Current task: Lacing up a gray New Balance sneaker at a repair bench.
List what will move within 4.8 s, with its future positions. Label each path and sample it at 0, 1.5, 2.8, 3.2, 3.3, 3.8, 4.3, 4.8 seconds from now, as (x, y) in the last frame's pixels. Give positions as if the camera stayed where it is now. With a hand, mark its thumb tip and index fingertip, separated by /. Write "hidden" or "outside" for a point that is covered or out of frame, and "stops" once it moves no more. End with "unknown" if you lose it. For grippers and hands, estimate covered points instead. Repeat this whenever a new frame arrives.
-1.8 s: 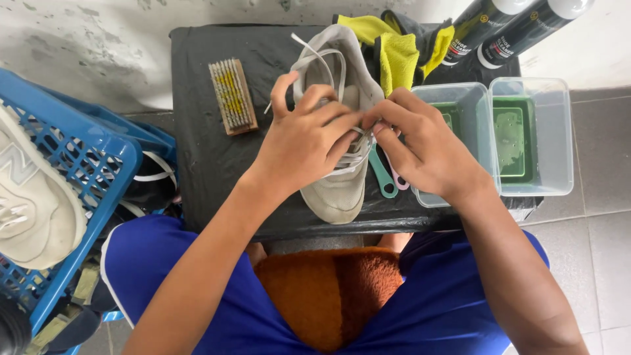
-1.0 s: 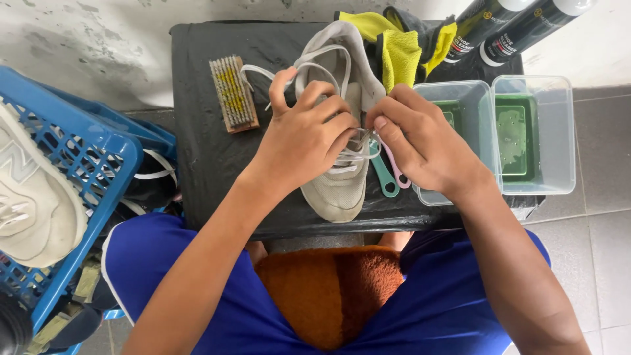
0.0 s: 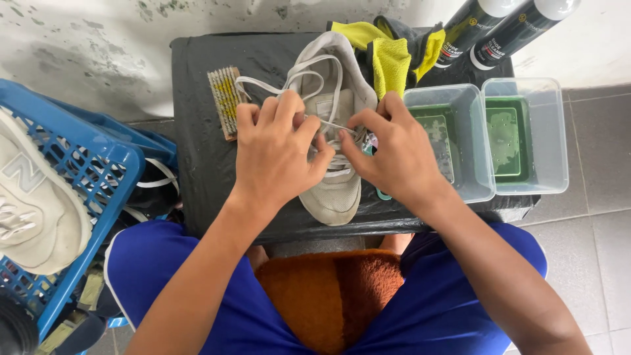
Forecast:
gray New Balance sneaker: (332, 128) (320, 135) (314, 143) (327, 139) (327, 138) (323, 141) (323, 137) (321, 142)
white shoelace: (337, 138) (330, 140) (325, 155) (335, 157) (337, 156) (334, 161) stops
left hand: (317, 128)/(308, 135) (338, 103)/(347, 92) (246, 32)/outside (322, 110)/(305, 110) (323, 111)/(307, 110) (331, 110)/(325, 115) stops
right hand: (342, 133)/(351, 124) (350, 96)/(342, 102) outside (569, 89)/(566, 113) (502, 96)/(484, 106) (358, 134)/(364, 143) (359, 128)/(359, 133) (348, 141)/(349, 144)

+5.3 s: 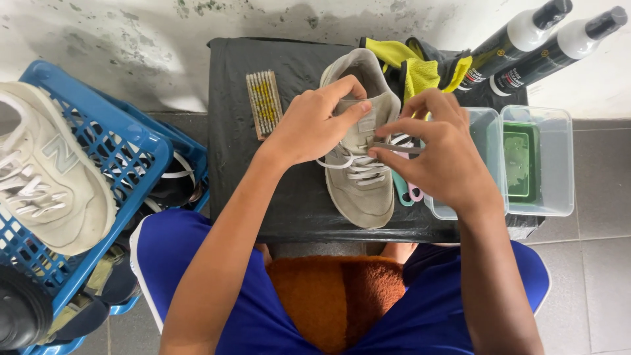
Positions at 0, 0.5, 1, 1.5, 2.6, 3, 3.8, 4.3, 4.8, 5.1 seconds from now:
left hand: (367, 107)/(361, 113) (369, 107)/(360, 115) (369, 106)/(360, 116) (366, 106)/(358, 113) (362, 108)/(361, 111) (356, 80)/(361, 73) (354, 99)/(355, 110) (372, 120)/(378, 116) (359, 135)/(363, 140) (352, 138)/(352, 141)
right hand: (372, 155)/(374, 138) (360, 145)/(371, 145) (360, 158)/(360, 154) (279, 270)/(279, 275) (338, 181)/(354, 194) (379, 126)/(387, 134) (395, 124)/(383, 110) (370, 126)/(379, 107) (380, 114)/(384, 106) (379, 113)/(383, 105)

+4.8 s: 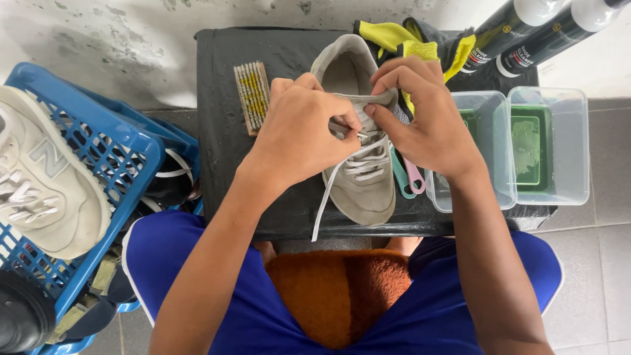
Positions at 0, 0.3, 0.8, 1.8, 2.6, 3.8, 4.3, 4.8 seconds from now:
left hand: (351, 132)/(355, 137) (344, 135)/(344, 138) (349, 136)/(349, 141) (359, 136)/(355, 115) (361, 131)/(360, 126) (362, 132)/(355, 122) (366, 134)/(356, 120) (367, 128)/(348, 128)
right hand: (372, 108)/(376, 99) (371, 107)/(375, 98) (372, 106)/(376, 97) (374, 110)/(389, 87) (382, 134)/(383, 129) (440, 106)/(434, 102) (428, 87)/(426, 92) (393, 118)/(392, 97)

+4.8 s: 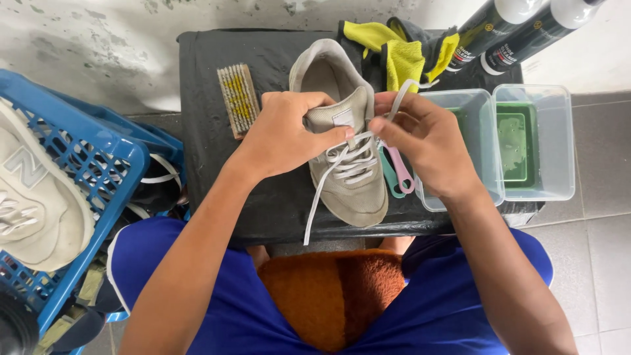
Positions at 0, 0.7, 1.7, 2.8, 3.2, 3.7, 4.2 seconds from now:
white shoelace: (352, 154) (356, 153) (351, 152) (363, 151) stops
left hand: (353, 131)/(334, 131) (347, 145)/(321, 114) (317, 157)/(292, 168) (362, 122)/(359, 119) (363, 124)/(360, 126) stops
right hand: (379, 120)/(378, 99) (387, 109)/(385, 103) (391, 118)/(393, 118) (602, 38)/(580, 13) (392, 126)/(390, 133) (387, 129)/(383, 134) (385, 128)/(380, 121)

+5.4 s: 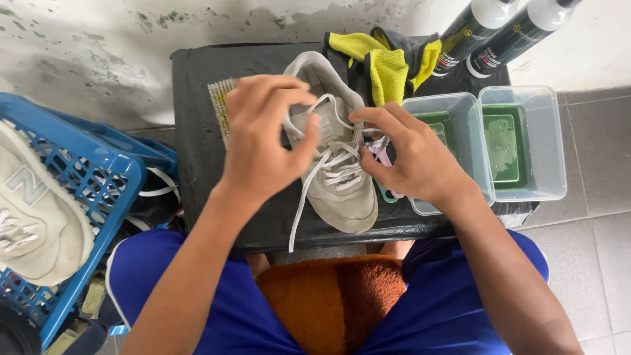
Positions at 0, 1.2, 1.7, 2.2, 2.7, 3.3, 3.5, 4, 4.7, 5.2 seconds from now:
left hand: (314, 112)/(314, 98) (345, 127)/(344, 108) (328, 113)/(323, 116) (341, 113)/(334, 124) (333, 117)/(324, 116) (336, 175)/(302, 174) (319, 173)/(301, 170) (283, 138)/(284, 145) (291, 126)/(274, 117) (260, 156)/(262, 143)
right hand: (364, 150)/(349, 115) (362, 166)/(354, 114) (360, 166)/(360, 120) (350, 167)/(355, 120) (358, 141)/(353, 122) (359, 137)/(350, 116) (360, 140)/(346, 121) (359, 138)/(345, 126) (338, 143)/(332, 121) (345, 141)/(338, 123)

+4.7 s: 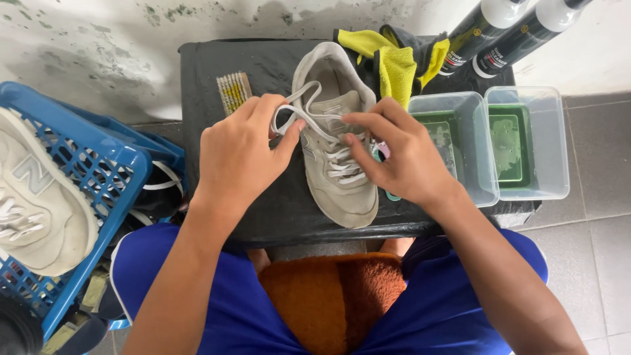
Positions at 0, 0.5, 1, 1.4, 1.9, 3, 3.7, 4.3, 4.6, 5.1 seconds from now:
white shoelace: (336, 146) (336, 143) (336, 145) (333, 141) (321, 132) (322, 135) (327, 137) stops
left hand: (300, 120)/(284, 111) (267, 151)/(269, 138) (292, 146)/(276, 153) (306, 137)/(301, 140) (317, 143)/(307, 152) (329, 149)/(319, 155) (329, 149)/(318, 150) (329, 147)/(313, 157) (327, 149)/(312, 162) (326, 149)/(304, 154)
right hand: (348, 138)/(343, 116) (355, 136)/(348, 118) (356, 136)/(350, 121) (343, 138)/(338, 126) (324, 151)/(337, 150) (344, 137)/(330, 127) (332, 144)/(334, 143) (355, 119)/(356, 128) (332, 138)/(328, 122) (345, 115)/(341, 121)

